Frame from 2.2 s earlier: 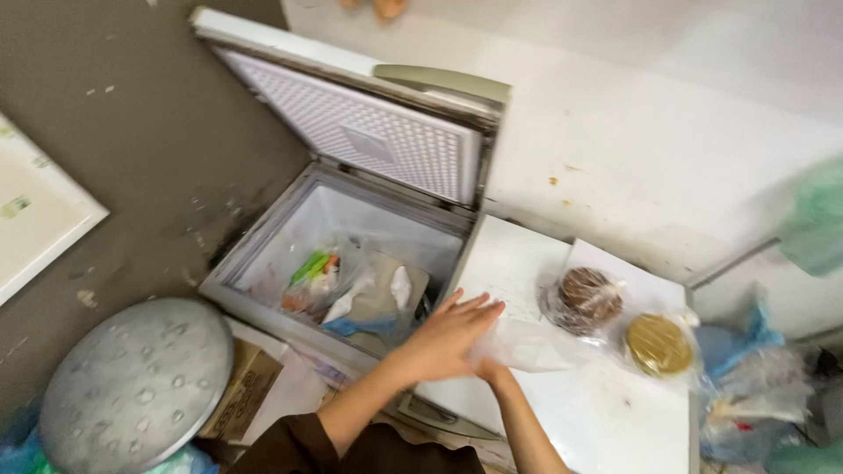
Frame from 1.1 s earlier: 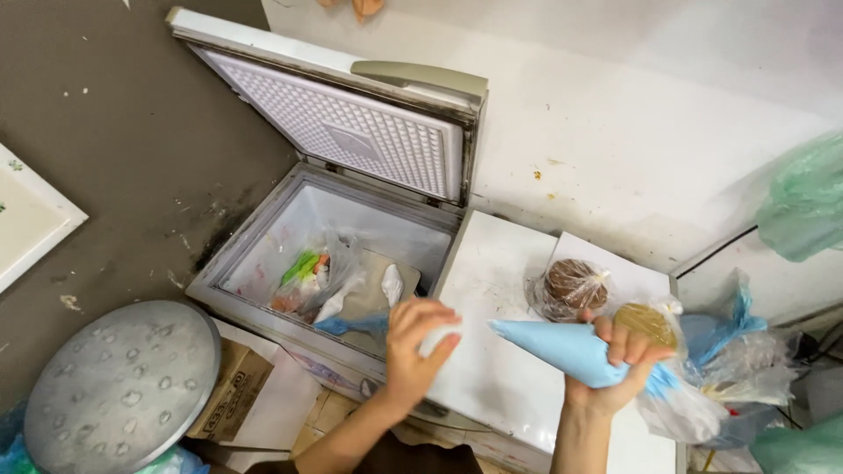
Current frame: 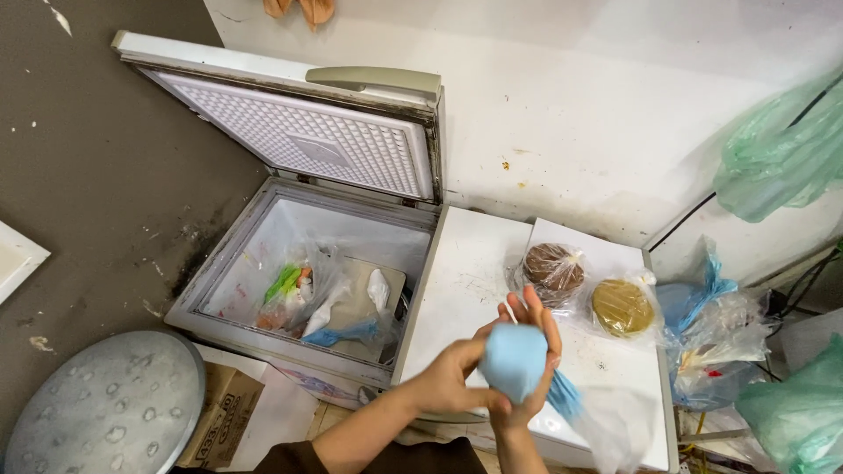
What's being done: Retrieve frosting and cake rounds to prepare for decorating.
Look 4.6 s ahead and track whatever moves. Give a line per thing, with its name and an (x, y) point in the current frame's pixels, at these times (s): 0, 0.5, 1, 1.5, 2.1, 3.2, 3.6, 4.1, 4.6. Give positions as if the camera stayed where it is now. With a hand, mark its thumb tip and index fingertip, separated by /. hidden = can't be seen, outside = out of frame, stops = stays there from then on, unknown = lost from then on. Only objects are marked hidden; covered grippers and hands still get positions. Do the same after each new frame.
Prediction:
piping bag of light blue frosting: (515, 361) (497, 368) (487, 364) (467, 367) (467, 365) (508, 368) (520, 375) (505, 362) (472, 362)
left hand: (514, 412)/(522, 347) (488, 410)/(480, 367) (484, 419)/(484, 369) (482, 406)/(480, 371) (485, 371)/(489, 360) (522, 423)/(523, 384) (514, 417)/(520, 370) (517, 405)/(514, 368) (493, 372)/(491, 370)
right hand: (560, 361)/(532, 298) (578, 375)/(516, 373) (524, 385)/(505, 328) (496, 364)/(488, 322) (496, 360)/(456, 330) (541, 340)/(504, 318) (568, 367)/(535, 334) (547, 364)/(516, 325) (509, 364)/(479, 320)

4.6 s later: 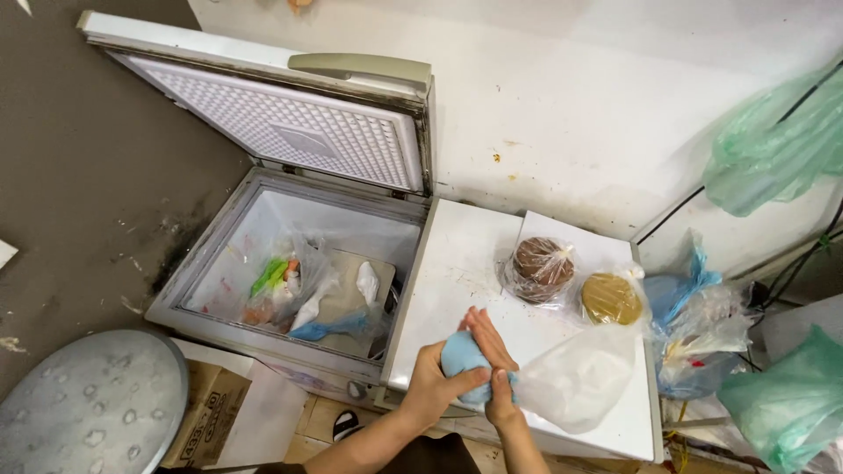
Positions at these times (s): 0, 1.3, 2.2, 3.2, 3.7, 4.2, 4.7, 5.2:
piping bag of light blue frosting: (465, 363) (505, 388) (509, 369) (504, 394) (507, 388) (507, 395) (441, 366) (484, 389)
left hand: (486, 372)/(484, 369) (498, 408)/(501, 379) (489, 430)/(515, 372) (496, 452)/(499, 417) (477, 419)/(469, 381) (502, 455)/(495, 436) (452, 362)/(457, 350) (495, 440)/(471, 413)
right hand: (502, 367)/(472, 320) (544, 400)/(518, 354) (558, 377)/(544, 326) (562, 372)/(537, 327) (590, 417)/(549, 388) (563, 358)/(557, 305) (466, 377)/(440, 328) (501, 350)/(484, 309)

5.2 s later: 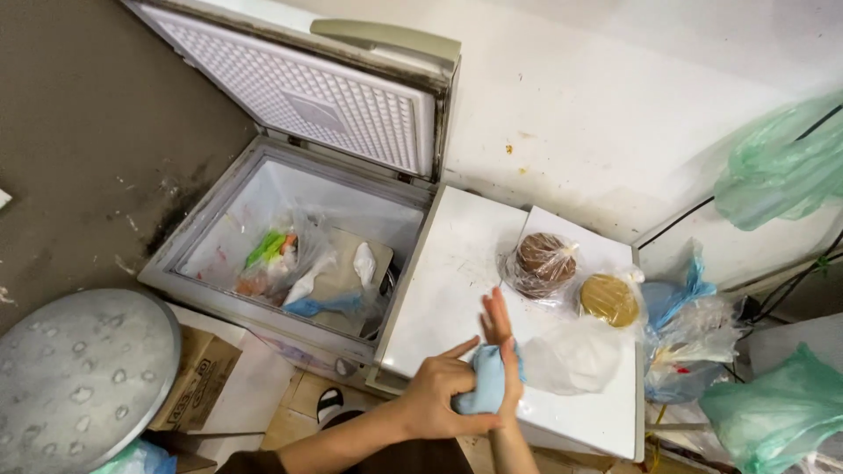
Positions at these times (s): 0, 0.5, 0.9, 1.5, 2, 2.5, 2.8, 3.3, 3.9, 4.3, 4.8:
piping bag of light blue frosting: (487, 378) (496, 372) (501, 357) (510, 366) (422, 344) (453, 327) (520, 341) (485, 323) (359, 246) (339, 250) (292, 166)
white chest freezer lid: (300, 86) (300, 86) (300, 86) (300, 86) (300, 86) (300, 86) (300, 86) (300, 86) (300, 86) (300, 86) (245, 0)
left hand: (495, 428)/(472, 402) (501, 423)/(497, 376) (504, 399)/(512, 357) (486, 383)/(483, 319) (494, 387)/(490, 383) (553, 376)/(557, 363) (490, 377)/(482, 360) (437, 315)/(431, 309) (360, 268)/(369, 231) (343, 221)/(328, 230) (416, 97)/(413, 42)
right hand: (509, 340)/(493, 300) (534, 360)/(515, 314) (546, 356)/(514, 327) (577, 346)/(553, 374) (439, 339)/(428, 317) (477, 311)/(457, 316) (597, 330)/(556, 352) (572, 326)/(528, 346) (379, 231)/(377, 231) (413, 263)/(415, 265) (448, 350)/(442, 350)

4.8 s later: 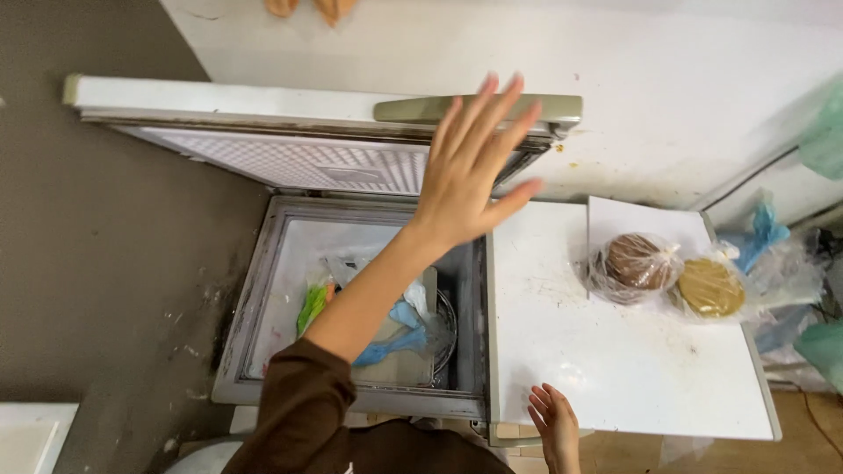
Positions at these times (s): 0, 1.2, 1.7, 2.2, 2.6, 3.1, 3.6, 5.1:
white chest freezer lid: (329, 140) (350, 293) stops
brown cake round in plastic bag: (636, 266) (636, 266) (636, 266) (636, 266) (636, 266) (636, 266) (636, 266) (679, 360)
yellow cake round in plastic bag: (710, 287) (710, 287) (710, 287) (710, 287) (710, 287) (710, 287) (710, 287) (711, 359)
left hand: (543, 182)/(541, 121) outside outside outside outside outside (615, 313)/(594, 280) (671, 366)/(612, 340)
right hand: (557, 392)/(544, 386) outside outside outside outside outside (802, 467)/(790, 452) (732, 359)/(740, 341)

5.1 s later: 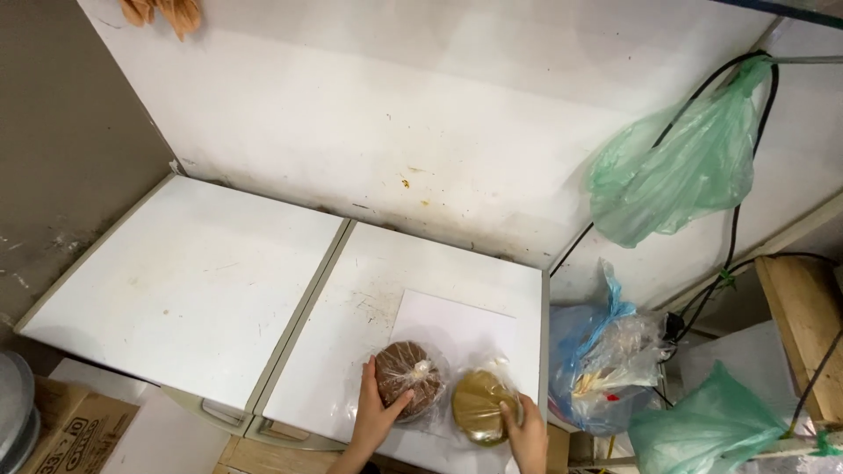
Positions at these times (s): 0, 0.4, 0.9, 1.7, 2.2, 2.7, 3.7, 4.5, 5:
brown cake round in plastic bag: (407, 379) (408, 372) (419, 369) (407, 370) (400, 369) (397, 364) (391, 363) (407, 353) (396, 368)
yellow cake round in plastic bag: (483, 404) (517, 293) (508, 281) stops
small rubber band: hidden hidden hidden hidden hidden hidden hidden (361, 309) (342, 315)
left hand: (410, 390)/(370, 356) (401, 381)/(369, 356) (416, 362)/(389, 323) (421, 354)/(431, 346) (416, 334)/(419, 342) (404, 323)/(409, 335) (403, 343)/(408, 339) (368, 316)/(365, 310) (344, 321)/(345, 317)
right hand: (500, 407)/(519, 393) (547, 295)/(546, 299) (437, 357)/(434, 328) (422, 360)/(417, 354) (420, 359)/(421, 351) (423, 358)/(422, 351) (403, 357)/(404, 345) (430, 362)/(434, 341) (399, 420)/(395, 400)

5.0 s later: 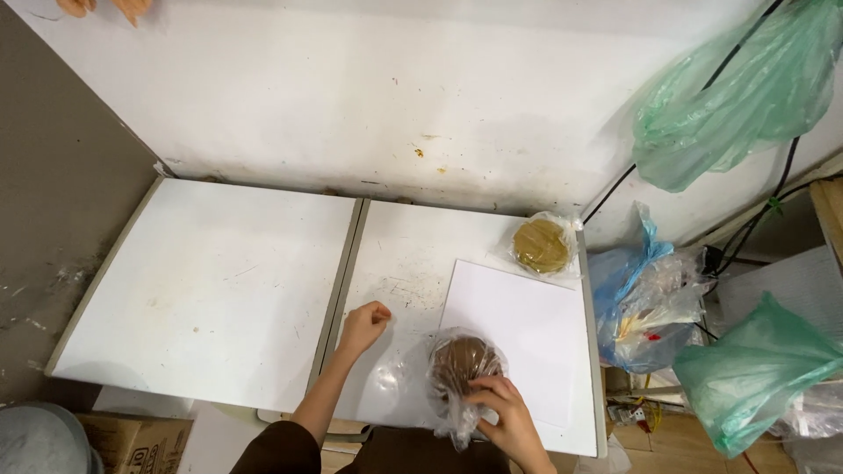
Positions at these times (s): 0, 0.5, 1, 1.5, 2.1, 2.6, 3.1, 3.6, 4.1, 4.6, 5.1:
brown cake round in plastic bag: (465, 373) (462, 384) (462, 381) (460, 382) (461, 380) (463, 378) (465, 374) (464, 371) (478, 360) (493, 350) (479, 350)
left hand: (387, 319)/(387, 314) (385, 314)/(378, 312) (383, 304)/(379, 300) (381, 311)/(375, 305) (407, 310)/(400, 301) (451, 309)/(441, 310) (379, 154)/(369, 130) (384, 201)/(369, 130) (491, 341)/(475, 329) (467, 326)/(468, 303) (489, 333)/(486, 314)
right hand: (474, 420)/(466, 400) (473, 451)/(468, 437) (473, 442)/(472, 427) (471, 440)/(470, 426) (471, 437)/(472, 422) (467, 431)/(471, 417) (478, 423)/(477, 403) (480, 407)/(477, 388) (513, 344)/(508, 327) (555, 333)/(567, 311) (498, 340)/(497, 319)

